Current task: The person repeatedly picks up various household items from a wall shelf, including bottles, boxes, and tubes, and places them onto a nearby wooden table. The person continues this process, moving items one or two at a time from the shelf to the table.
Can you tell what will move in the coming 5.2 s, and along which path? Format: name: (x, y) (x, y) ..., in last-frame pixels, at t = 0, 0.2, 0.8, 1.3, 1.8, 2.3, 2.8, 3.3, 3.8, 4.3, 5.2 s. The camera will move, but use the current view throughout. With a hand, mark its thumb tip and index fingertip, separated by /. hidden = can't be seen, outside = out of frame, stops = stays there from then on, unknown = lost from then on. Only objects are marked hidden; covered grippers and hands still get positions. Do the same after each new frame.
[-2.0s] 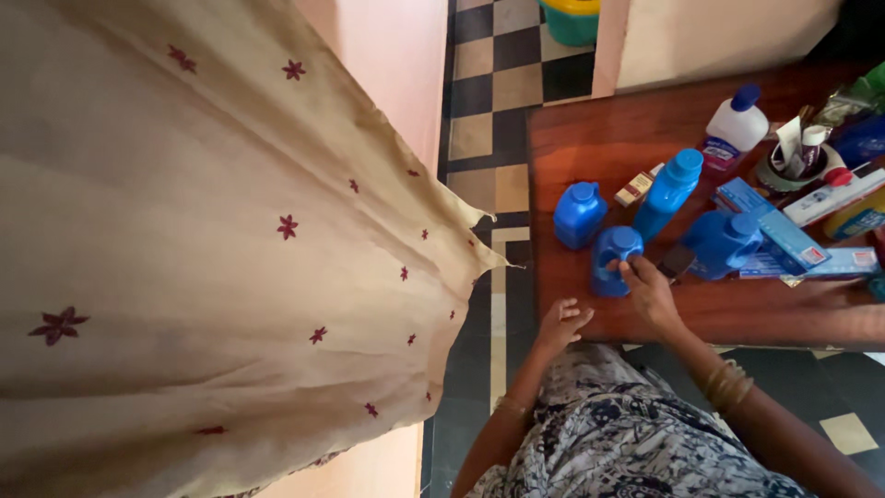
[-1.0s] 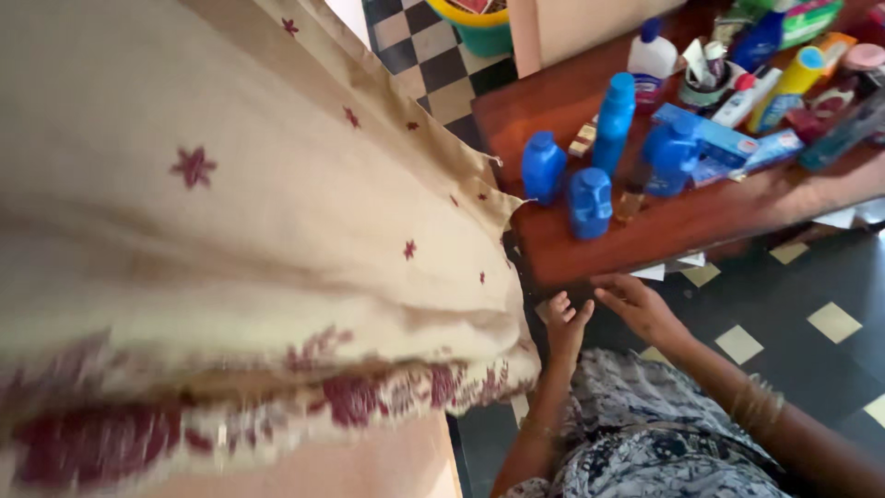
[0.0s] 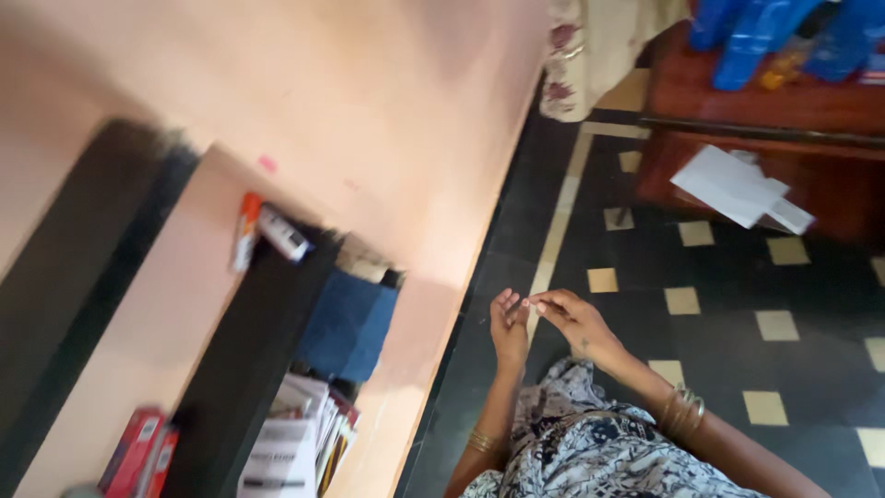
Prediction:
pink and green toothbrush pack: hidden outside outside outside outside (240, 495) (297, 474) (467, 401) (793, 405) outside outside
white powder bottle with green cap: hidden outside outside hidden hidden hidden outside (330, 417) (620, 345) (812, 219) (862, 86)
left hand: (525, 303)/(509, 291) (486, 315)/(471, 304) (254, 491)/outside outside outside outside outside (335, 415)/(303, 395) (622, 344)/(593, 310) (822, 228)/(807, 192) (878, 89)/(859, 68)
right hand: (541, 309)/(533, 301) (503, 320)/(495, 313) (339, 445)/(334, 436) outside outside (280, 490)/(293, 460) (334, 469)/(342, 444) (490, 406)/(497, 383) (825, 423)/(793, 398) outside outside

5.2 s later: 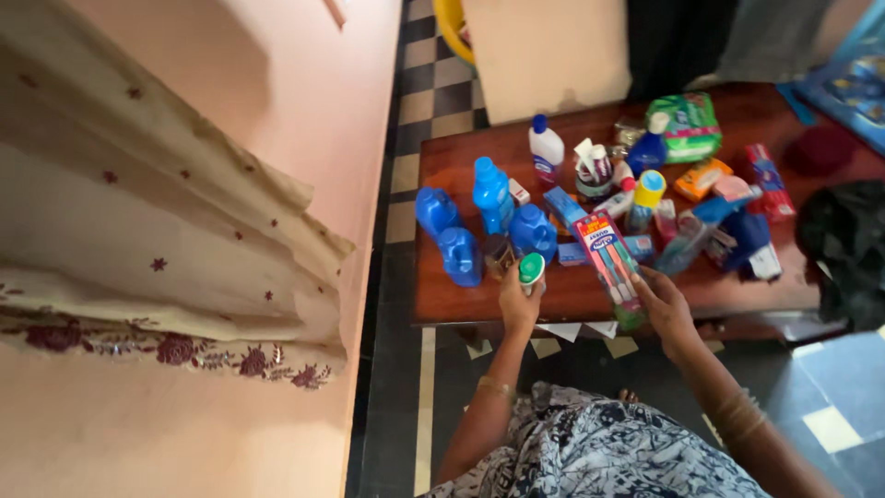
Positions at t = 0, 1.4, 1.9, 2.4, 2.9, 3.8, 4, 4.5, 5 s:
pink and green toothbrush pack: (611, 268) (590, 230) stops
left hand: (541, 274)/(524, 258) (493, 321)/(480, 285) (521, 379)/(497, 334) outside/(414, 473) outside outside outside outside outside
right hand: (636, 279)/(635, 271) (595, 253)/(599, 250) (537, 382)/(547, 345) outside outside outside outside outside outside

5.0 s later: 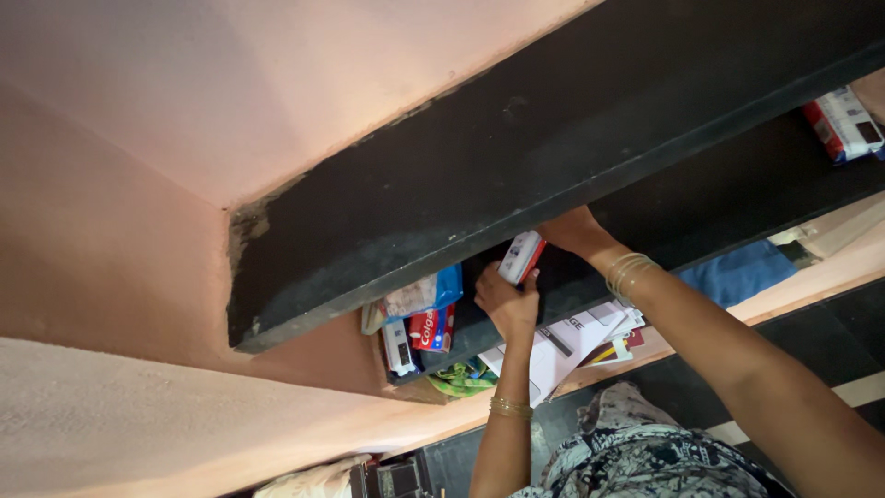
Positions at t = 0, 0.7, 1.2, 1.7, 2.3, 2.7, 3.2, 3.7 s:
red toothpaste box: hidden (654, 256) outside outside hidden hidden hidden hidden
orange-red and white wrapped packet: (521, 257) (533, 252) (706, 319) outside outside outside hidden hidden
left hand: (536, 272)/(496, 261) (550, 274)/(516, 272) (714, 350)/(698, 349) outside outside unknown
right hand: (523, 218)/(519, 199) (677, 274)/(682, 274) outside outside unknown

